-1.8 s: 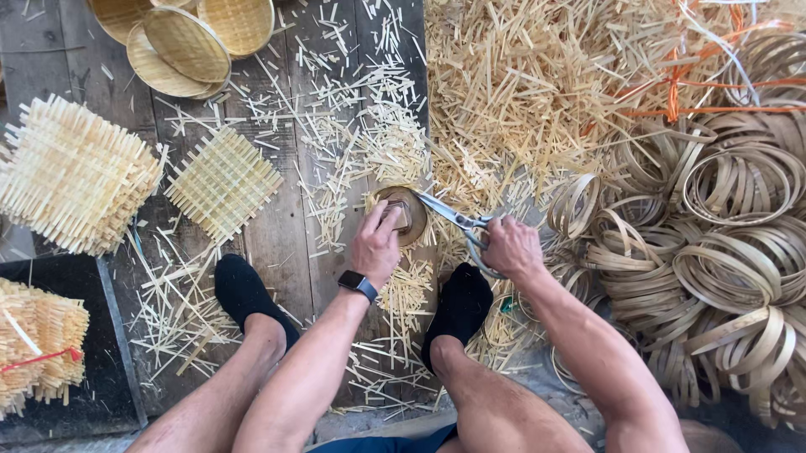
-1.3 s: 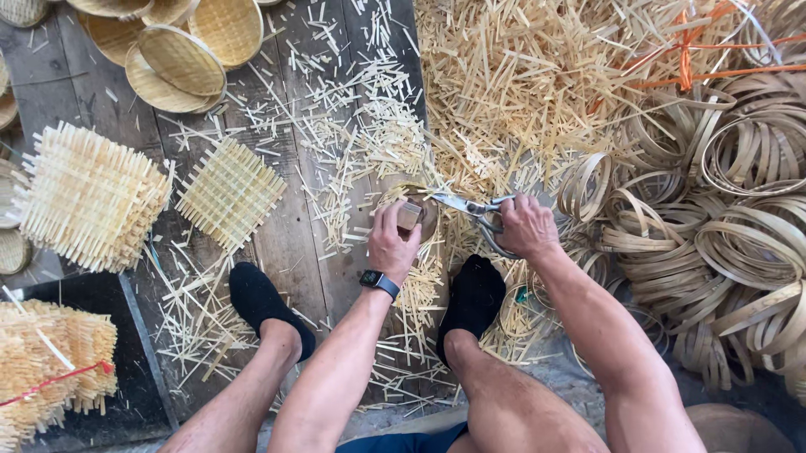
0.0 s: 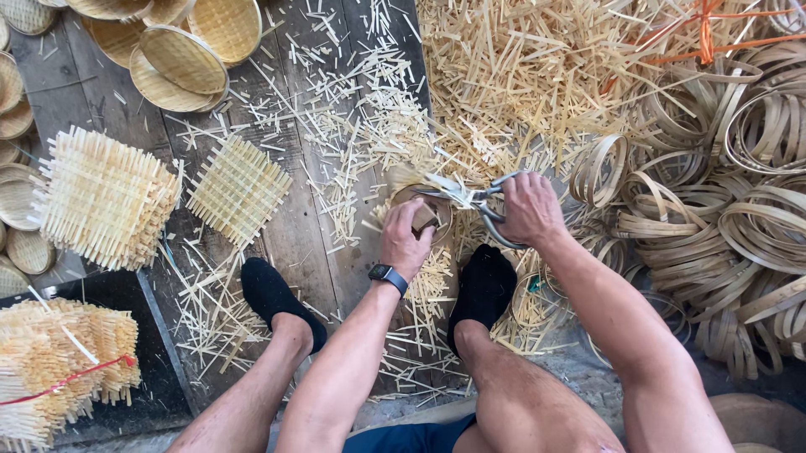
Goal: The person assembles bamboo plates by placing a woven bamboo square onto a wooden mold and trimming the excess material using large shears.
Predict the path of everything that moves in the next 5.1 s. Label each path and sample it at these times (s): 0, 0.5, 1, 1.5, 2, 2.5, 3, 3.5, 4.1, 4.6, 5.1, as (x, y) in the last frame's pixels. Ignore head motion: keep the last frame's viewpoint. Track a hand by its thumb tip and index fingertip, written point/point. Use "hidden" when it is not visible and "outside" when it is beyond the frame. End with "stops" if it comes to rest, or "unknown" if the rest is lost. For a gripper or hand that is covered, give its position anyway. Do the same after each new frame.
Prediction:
large metal shears: (476, 198) (464, 197) (467, 200) (472, 203) (477, 201) (512, 154) stops
round wooden mold with block handle: (422, 215) (416, 217) (422, 224) (421, 226) (420, 225) (417, 229) (422, 233) (413, 231) (423, 240) (445, 233) (414, 236)
round woven bamboo plate: (419, 211) (416, 213) (419, 218) (420, 222) (417, 224) (418, 226) (423, 235) (414, 231) (415, 225) (271, 120) hidden
left hand: (429, 226)/(418, 200) (413, 235)/(427, 209) (424, 239)/(424, 209) (416, 243)/(432, 218) (411, 241)/(435, 226) (404, 203)/(398, 196) (403, 209)/(403, 203) (398, 242)/(403, 241) (405, 219)/(409, 207) (199, 123)/(236, 121) (399, 225)/(401, 223)
right hand: (487, 211)/(514, 186) (502, 206)/(504, 186) (500, 212)/(512, 192) (504, 209)/(515, 198) (518, 208)/(526, 203) (470, 204)/(477, 193) (447, 223)/(449, 226) (438, 237)/(445, 243) (413, 249)/(427, 236) (462, 230)/(454, 234) (448, 222)/(424, 226)

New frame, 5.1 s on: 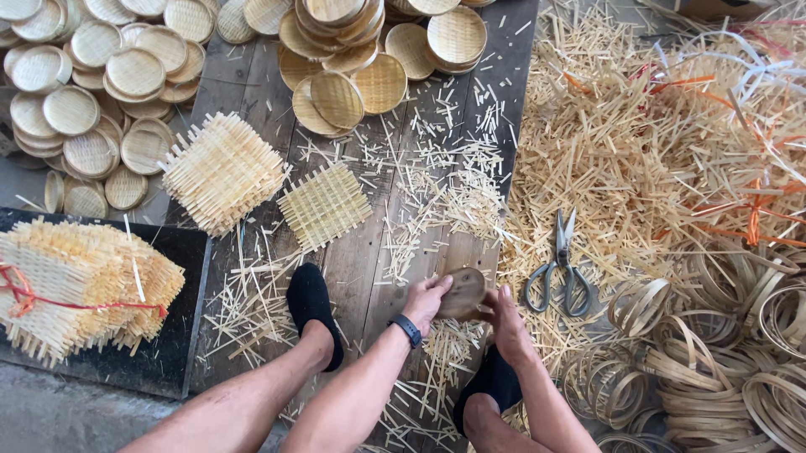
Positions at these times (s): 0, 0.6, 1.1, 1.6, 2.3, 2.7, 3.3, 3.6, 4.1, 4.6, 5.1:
round wooden mold with block handle: (462, 292) (455, 283) (449, 274) hidden hidden hidden hidden hidden hidden hidden hidden
woven bamboo piece: (325, 206) (321, 201) (385, 202) (458, 280) (465, 275) (466, 281) stops
bunch of bamboo rings: (640, 306) (640, 306) (640, 306) (640, 306) (640, 306) (666, 301) (594, 310) (662, 320) (634, 314) stops
thin bamboo rim ring: hidden hidden hidden hidden hidden hidden (596, 309) (566, 283) (532, 345) (507, 366) (495, 332)
left hand: (451, 278)/(449, 279) (339, 235)/(325, 211) (386, 244)/(388, 252) (426, 273)/(415, 255) (427, 273)/(424, 259) (399, 241)/(381, 228) (561, 298)/(570, 292) (517, 264)/(530, 262) (484, 253)/(524, 297) (487, 262)/(489, 316) (481, 269)/(481, 287)
right hand: (500, 289)/(473, 287) (480, 302)/(470, 313) (506, 285)/(494, 285) (484, 285)/(486, 280) (514, 277)/(525, 274) (653, 315)/(657, 316) (588, 352)/(589, 346) (639, 349)/(651, 338) (553, 309)/(554, 298) (513, 320)/(512, 305) (546, 285)/(531, 311)

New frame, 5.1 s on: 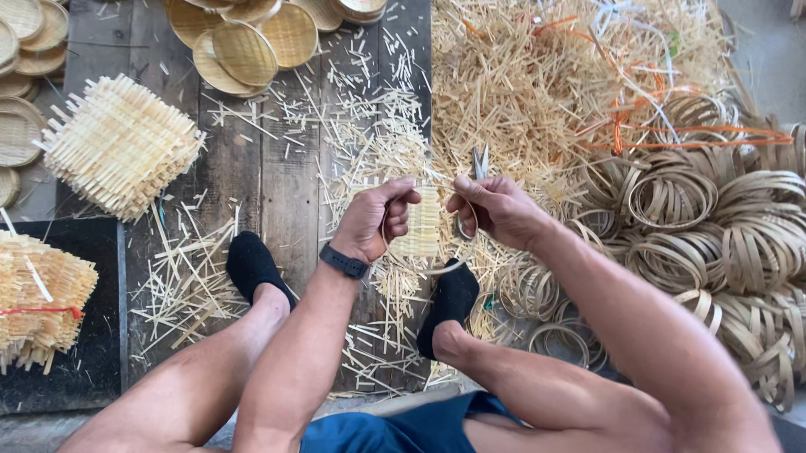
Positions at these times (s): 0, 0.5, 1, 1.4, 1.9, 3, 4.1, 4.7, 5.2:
large metal shears: (480, 170) (480, 170) (480, 170) (480, 170) (480, 170) (480, 170) (480, 170) (480, 170) (487, 200)
woven bamboo piece: (416, 221) (416, 221) (416, 221) (416, 221) (390, 205) (401, 203) (417, 188) (409, 178) (411, 173)
thin bamboo rim ring: (428, 233) (407, 215) (387, 219) (386, 216) (388, 217) (398, 220) hidden hidden hidden
left hand: (406, 181)/(408, 198) (386, 178)/(373, 196) (361, 212)/(358, 203) (357, 208)/(353, 205) (360, 212)/(355, 208) (403, 190)/(402, 192) (392, 209)/(397, 196) (401, 223)/(398, 192) (402, 218)/(391, 191)
right hand: (462, 179)/(455, 206) (437, 174)/(455, 202) (418, 210)/(420, 205) (416, 207)/(417, 203) (418, 209)/(419, 205) (389, 238)/(383, 255) (550, 197)/(559, 205) (473, 224)/(489, 214) (473, 243)/(484, 238)

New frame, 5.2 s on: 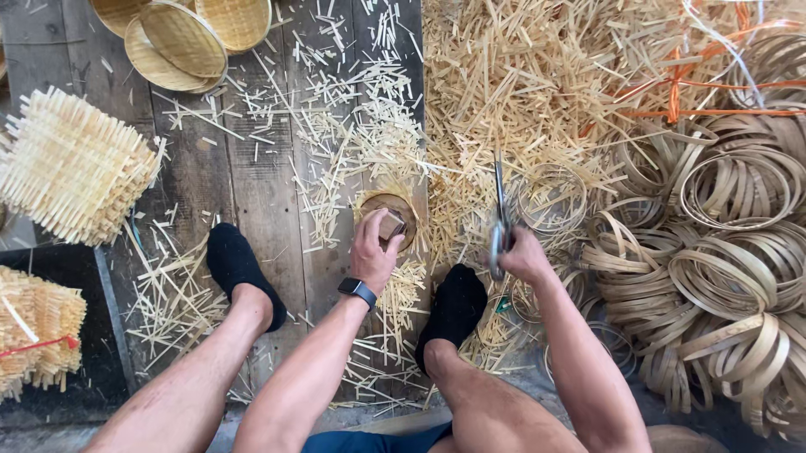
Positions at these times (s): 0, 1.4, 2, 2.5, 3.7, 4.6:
large metal shears: (502, 216) (468, 221) (457, 220) (450, 216) (452, 225) (479, 206)
round wooden mold with block handle: (389, 223) (398, 228) (399, 228) (401, 228) (403, 241) (412, 249)
woven bamboo piece: (388, 216) (396, 220) (398, 223) (400, 225) (404, 238) (413, 248)
left hand: (400, 237)/(384, 208) (409, 238)/(395, 209) (395, 248)/(412, 225) (400, 244)/(398, 216) (392, 254)/(417, 236) (392, 232)/(388, 227)
right hand: (490, 257)/(504, 248) (488, 232)/(504, 220) (474, 235)/(497, 216) (465, 232)/(489, 218) (461, 244)/(489, 219) (430, 237)/(432, 236)

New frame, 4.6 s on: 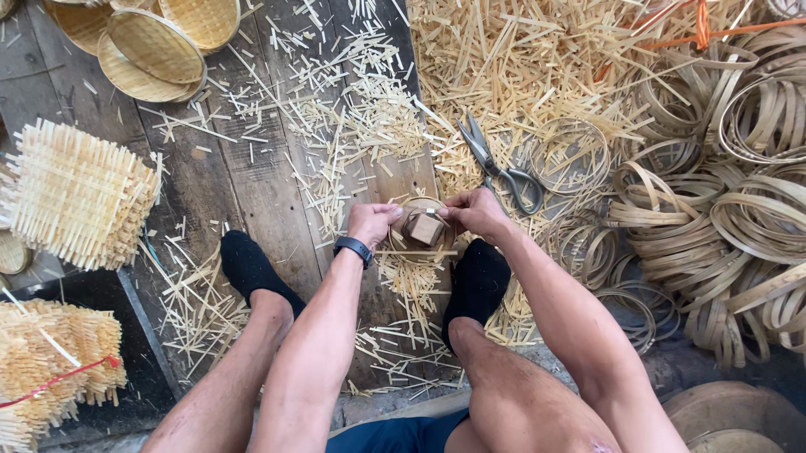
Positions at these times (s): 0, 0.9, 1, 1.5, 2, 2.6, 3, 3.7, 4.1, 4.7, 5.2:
round wooden mold with block handle: (423, 226) (415, 235) (422, 241) (437, 229) (452, 226) (398, 228) (390, 218) (395, 212) (389, 215) (393, 217) hidden
woven bamboo piece: (422, 225) (405, 234) (410, 226) (383, 232) outside hidden hidden hidden hidden hidden hidden
woven bamboo square: hidden hidden hidden hidden hidden hidden (36, 185) (164, 195) (178, 204) (260, 194) (388, 224)
stack of woven bamboo squares: (82, 194) (82, 194) (82, 194) (82, 194) (82, 194) (82, 194) (67, 185) (167, 186) (172, 195) (182, 207) (182, 207)
left hand: (402, 211)/(397, 206) (389, 246)/(391, 232) (406, 239)/(400, 225) (368, 208)/(369, 204) (108, 42)/(198, 53) (382, 214)/(374, 200) (142, 214)/(61, 191) (206, 230)/(191, 204) (184, 234)/(169, 237) (221, 197)/(205, 195) (365, 226)/(352, 210)
right hand: (440, 211)/(442, 210) (440, 223)/(442, 231) (425, 240)/(440, 231) (456, 220)/(448, 225) (474, 218)/(462, 225) (419, 219)/(416, 221) (424, 224)/(420, 234) (436, 224)/(428, 233) (430, 229)/(421, 235) (444, 205)/(440, 196) (426, 218)/(430, 207)

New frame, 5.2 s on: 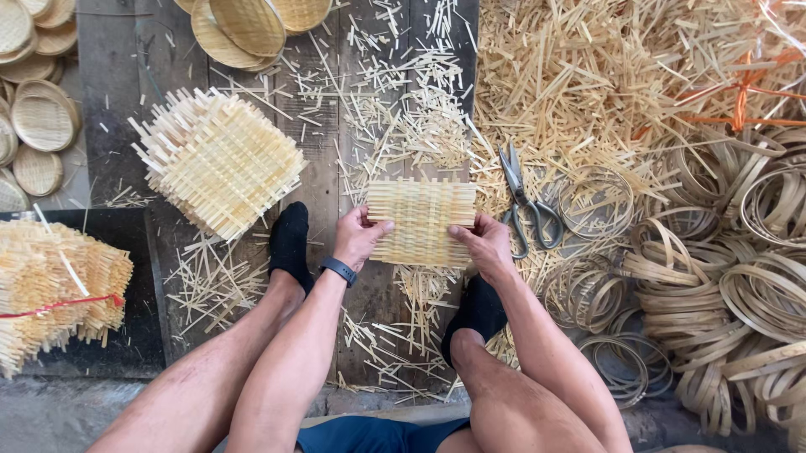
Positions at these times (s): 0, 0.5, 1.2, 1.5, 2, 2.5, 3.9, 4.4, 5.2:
woven bamboo square: (421, 223) (419, 223) (421, 215) (423, 210) (451, 256) stops
thin bamboo rim ring: hidden hidden hidden hidden hidden (514, 324) (469, 252) (453, 240) (441, 209)
left hand: (390, 224)/(379, 206) (390, 226)/(382, 211) (391, 220)/(379, 206) (395, 218)/(368, 196) (450, 187)/(452, 193) (483, 239)/(482, 254) (446, 205)/(437, 225) (410, 188)/(419, 202) (410, 204)/(407, 197)
right hand: (451, 229)/(456, 220) (448, 227)/(454, 224) (451, 223)/(458, 220) (540, 199)/(544, 197) (559, 267)/(544, 254) (513, 277)/(516, 262) (517, 216)/(534, 252) (499, 223)/(493, 221) (475, 205)/(480, 196)

